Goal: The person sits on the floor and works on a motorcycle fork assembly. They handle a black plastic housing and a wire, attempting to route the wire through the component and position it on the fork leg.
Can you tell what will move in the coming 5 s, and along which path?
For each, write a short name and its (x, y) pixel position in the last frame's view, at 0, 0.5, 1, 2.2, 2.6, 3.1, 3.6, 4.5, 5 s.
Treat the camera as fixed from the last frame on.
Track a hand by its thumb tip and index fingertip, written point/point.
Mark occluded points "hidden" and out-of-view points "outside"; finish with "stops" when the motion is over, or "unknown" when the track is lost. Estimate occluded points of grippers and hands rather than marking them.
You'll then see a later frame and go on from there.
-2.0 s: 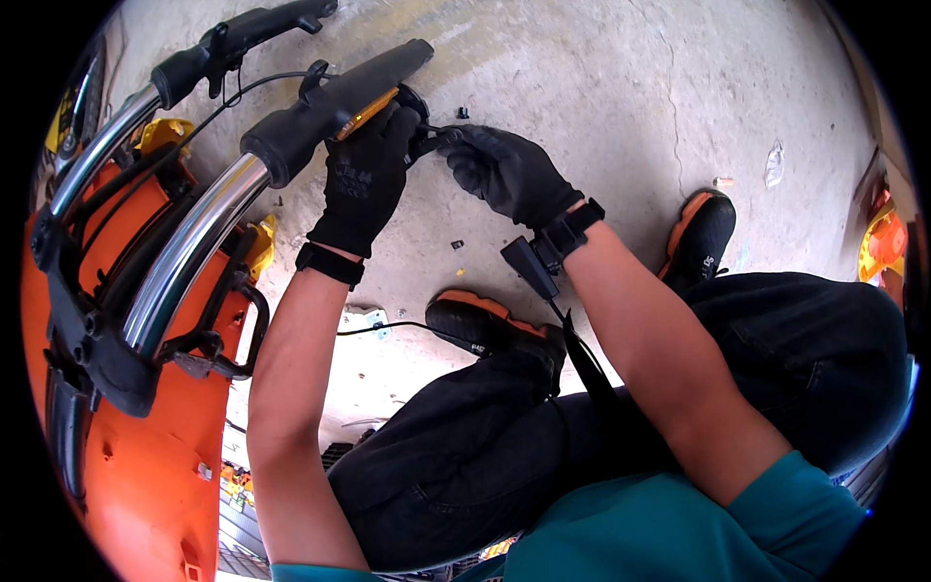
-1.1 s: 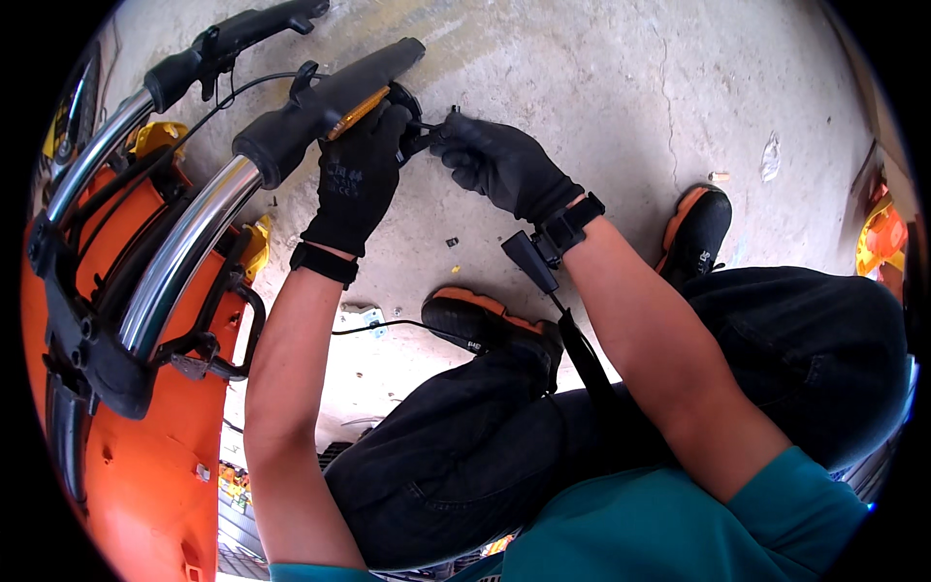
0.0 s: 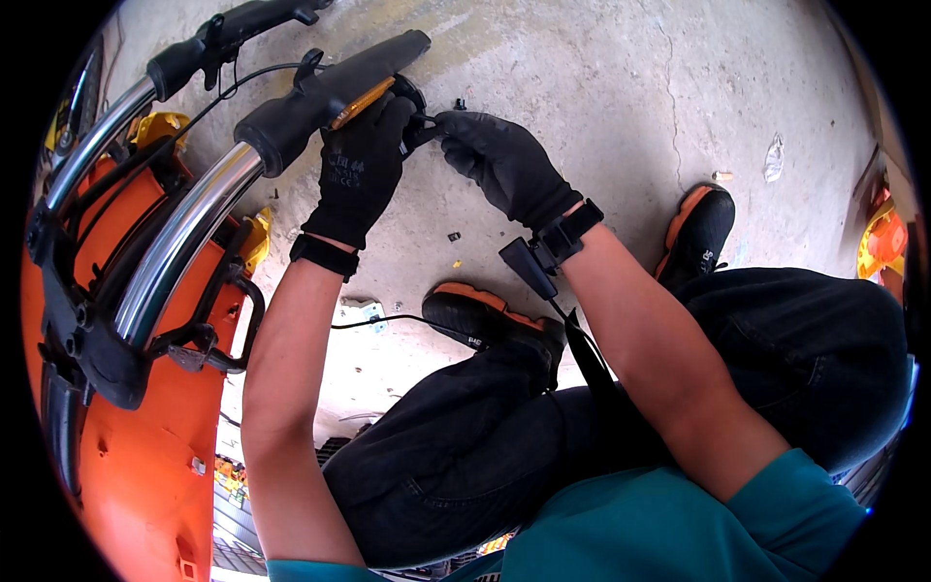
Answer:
black brake cable with spring: (256, 74) (260, 72) (262, 70) (253, 75) (207, 106) (205, 106) (244, 79) (213, 100) (198, 111)
left hand: (395, 125)/(408, 108) (398, 126)/(406, 107) (400, 124)/(412, 106) (409, 125)/(427, 104) (426, 120)/(432, 106) (422, 114)/(427, 97) (405, 113)/(420, 86) (397, 101)/(391, 81) (379, 98)/(365, 82)
right hand: (466, 116)/(448, 118) (450, 131)/(440, 122) (450, 131)/(441, 121) (451, 130)/(442, 121) (461, 129)/(446, 120) (456, 117)/(446, 118) (458, 116)/(451, 121) unknown

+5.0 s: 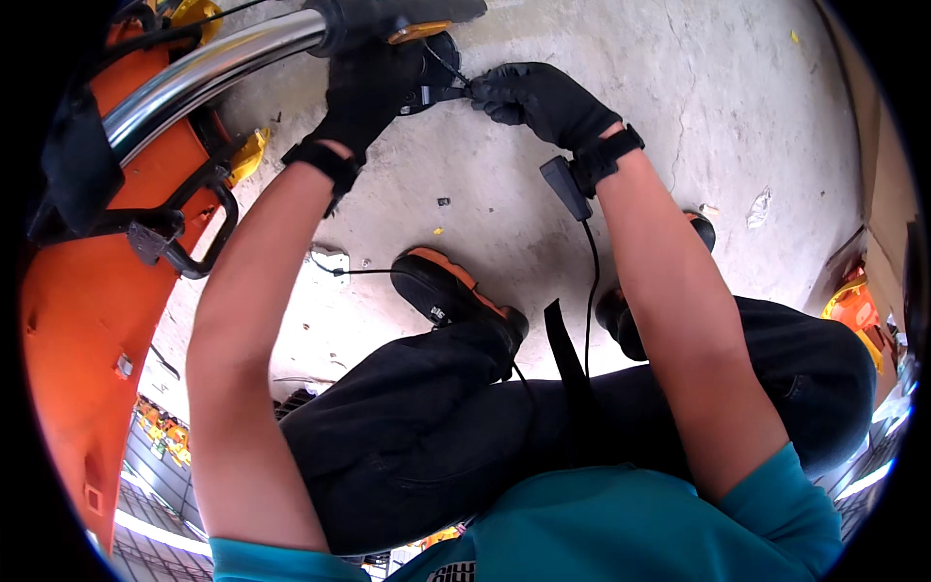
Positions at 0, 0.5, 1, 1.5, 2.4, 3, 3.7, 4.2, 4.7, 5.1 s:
round black drum brake housing: (431, 70) (436, 65) (426, 76) (393, 73) (391, 72) (381, 81) (387, 78) (377, 91) (366, 103) (387, 103)
black brake cable with spring: (240, 7) (222, 18) (325, 26) (429, 57) (354, 1) outside outside (325, 3) (327, 12) (335, 8)
left hand: (412, 50)/(405, 31) (434, 58)/(427, 50) (443, 64)/(435, 59) (436, 127)/(446, 119) (446, 95)/(458, 88) (421, 120)/(437, 111) (422, 123)/(436, 110) (432, 117)/(444, 107) (390, 144)/(408, 137) (441, 120)/(453, 114)
right hand: (484, 91)/(472, 93) (484, 86)/(471, 93) (479, 92)/(470, 97) (466, 86)/(464, 94) (428, 59)/(452, 70) (406, 48)/(430, 44) (431, 34)/(415, 16) (406, 58)/(382, 49) stops

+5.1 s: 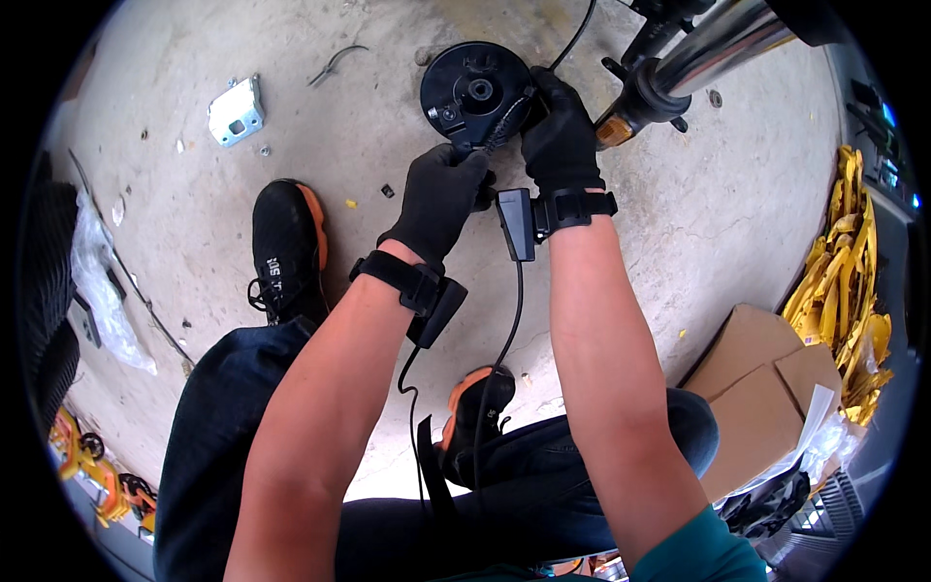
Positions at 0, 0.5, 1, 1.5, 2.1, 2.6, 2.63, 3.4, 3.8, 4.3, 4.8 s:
round black drum brake housing: (476, 95) (477, 83) (470, 85) (469, 87) (459, 107) (486, 105) (488, 107) (494, 104) (507, 124) (505, 123) (517, 125)
black brake cable with spring: (579, 32) (570, 35) (563, 42) (553, 46) outside outside outside outside (550, 124) (573, 4) (583, 28)
left hand: (485, 153)/(488, 159) (484, 146)/(485, 153) (482, 140)/(482, 147) (474, 158)/(463, 163) (496, 76)/(516, 76) (504, 82)/(517, 71) (508, 84)/(518, 73) (538, 77)/(549, 70) (572, 92)/(577, 90) (560, 84)/(563, 85) (567, 89)/(574, 84)
right hand: (531, 99)/(534, 69) (530, 103)/(529, 69) (520, 91)/(521, 70) (524, 95)/(525, 72) (512, 85)/(517, 74) (484, 181)/(473, 178) (478, 179)/(470, 176) (493, 165)/(499, 152) (533, 181)/(522, 166) (548, 172)/(536, 139) (560, 175)/(548, 139)

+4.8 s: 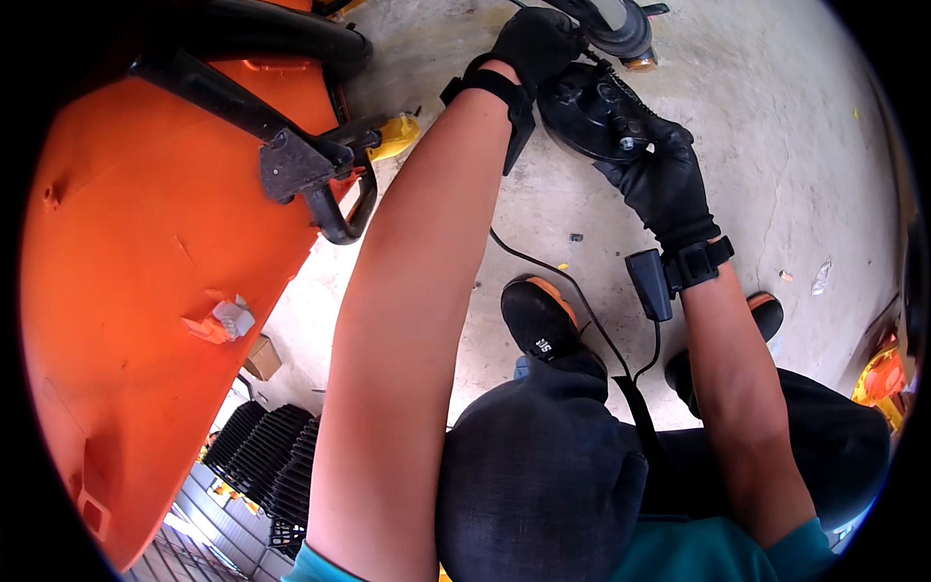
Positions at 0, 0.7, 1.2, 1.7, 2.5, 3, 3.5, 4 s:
round black drum brake housing: (592, 112) (601, 111) (591, 112) (584, 110) (575, 114) (568, 115) (564, 119) (558, 124)
black brake cable with spring: (521, 6) (522, 4) (499, 3) (620, 84) (618, 97) (615, 101) (612, 97) (610, 87)
left hand: (581, 46)/(579, 34) (585, 42)/(578, 39) (582, 51)/(570, 52) (580, 39)/(587, 31) (593, 75)/(584, 55) (596, 75)/(584, 57) (592, 79)/(581, 55) (586, 82)/(578, 60)
right hand: (655, 119)/(618, 102) (657, 120)/(620, 113) (653, 120)/(618, 114) (645, 118)/(613, 98) (654, 139)/(629, 123) (648, 117)/(637, 142) (623, 123)/(633, 141) (629, 107)/(630, 120)

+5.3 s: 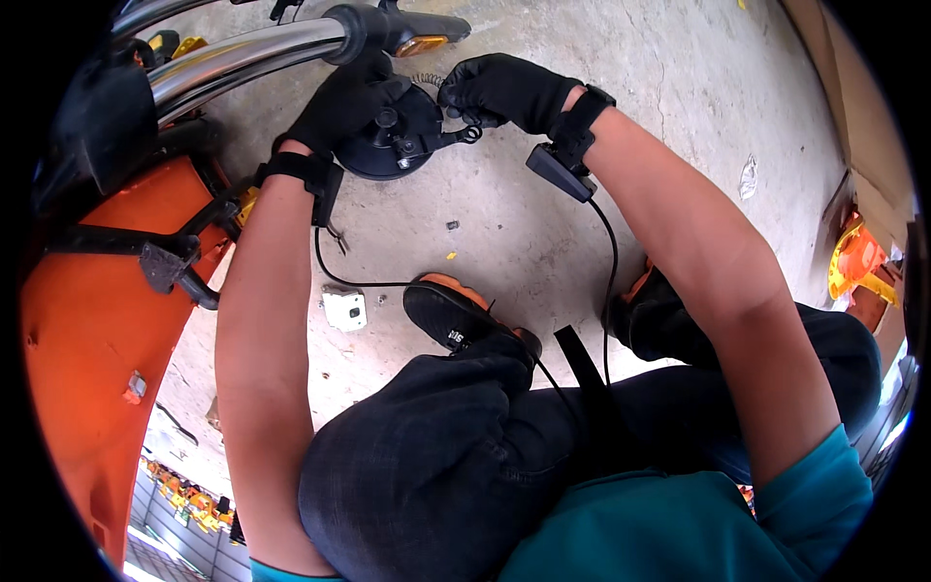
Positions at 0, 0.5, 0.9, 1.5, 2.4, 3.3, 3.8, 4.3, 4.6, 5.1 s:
round black drum brake housing: (388, 131) (396, 127) (370, 117) (361, 121) (363, 118) (360, 119) (361, 115) (369, 118) stops
black brake cable with spring: (425, 79) (411, 86) (407, 93) (381, 80) (421, 90) (384, 82) (272, 40) stops
left hand: (403, 88)/(390, 78) (397, 95)/(377, 60) (423, 116)/(420, 111) (426, 92)/(435, 106) (426, 94)/(435, 106) (417, 101)/(408, 111) (430, 111)/(430, 100) (419, 124)/(420, 118) (410, 101)/(417, 91) (417, 101)/(427, 82)
right hand: (447, 97)/(452, 109) (445, 99)/(441, 110) (447, 105)/(443, 115) (443, 125)/(445, 124) (441, 121)/(449, 135) (435, 132)/(441, 140) (452, 119)/(442, 129) (454, 112)/(453, 120) (456, 91)/(454, 98) (457, 78)/(454, 90)

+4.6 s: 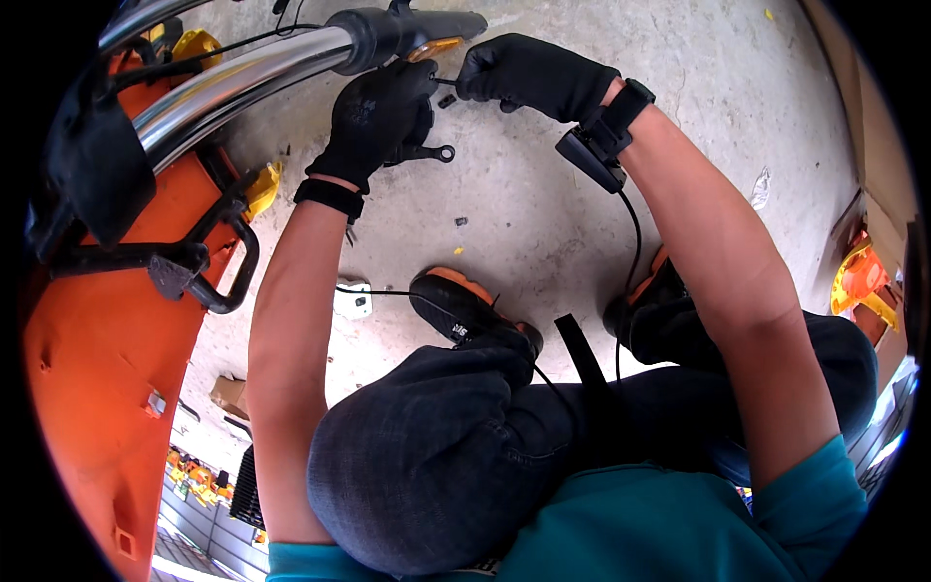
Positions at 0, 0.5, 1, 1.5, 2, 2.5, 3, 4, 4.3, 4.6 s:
round black drum brake housing: (381, 113) (378, 113) (379, 111) (376, 116) (374, 115) (380, 116) (435, 104) (392, 135) (392, 128) (385, 126)
left hand: (420, 96)/(427, 85) (427, 97)/(438, 77) (422, 88)/(421, 91) (430, 96)/(426, 99) (432, 99)/(434, 88) (424, 96)/(426, 88) (431, 89)/(436, 85) (383, 135)/(397, 104) (387, 116)/(388, 99) (348, 87)/(362, 91)
right hand: (468, 89)/(465, 95) (469, 76)/(465, 87) (458, 107)/(447, 95) (464, 88)/(464, 87) (527, 85)/(524, 80) (430, 155)/(425, 153) (483, 101)/(477, 107) (413, 92)/(407, 85) (438, 93)/(437, 89) (442, 129)/(435, 132)

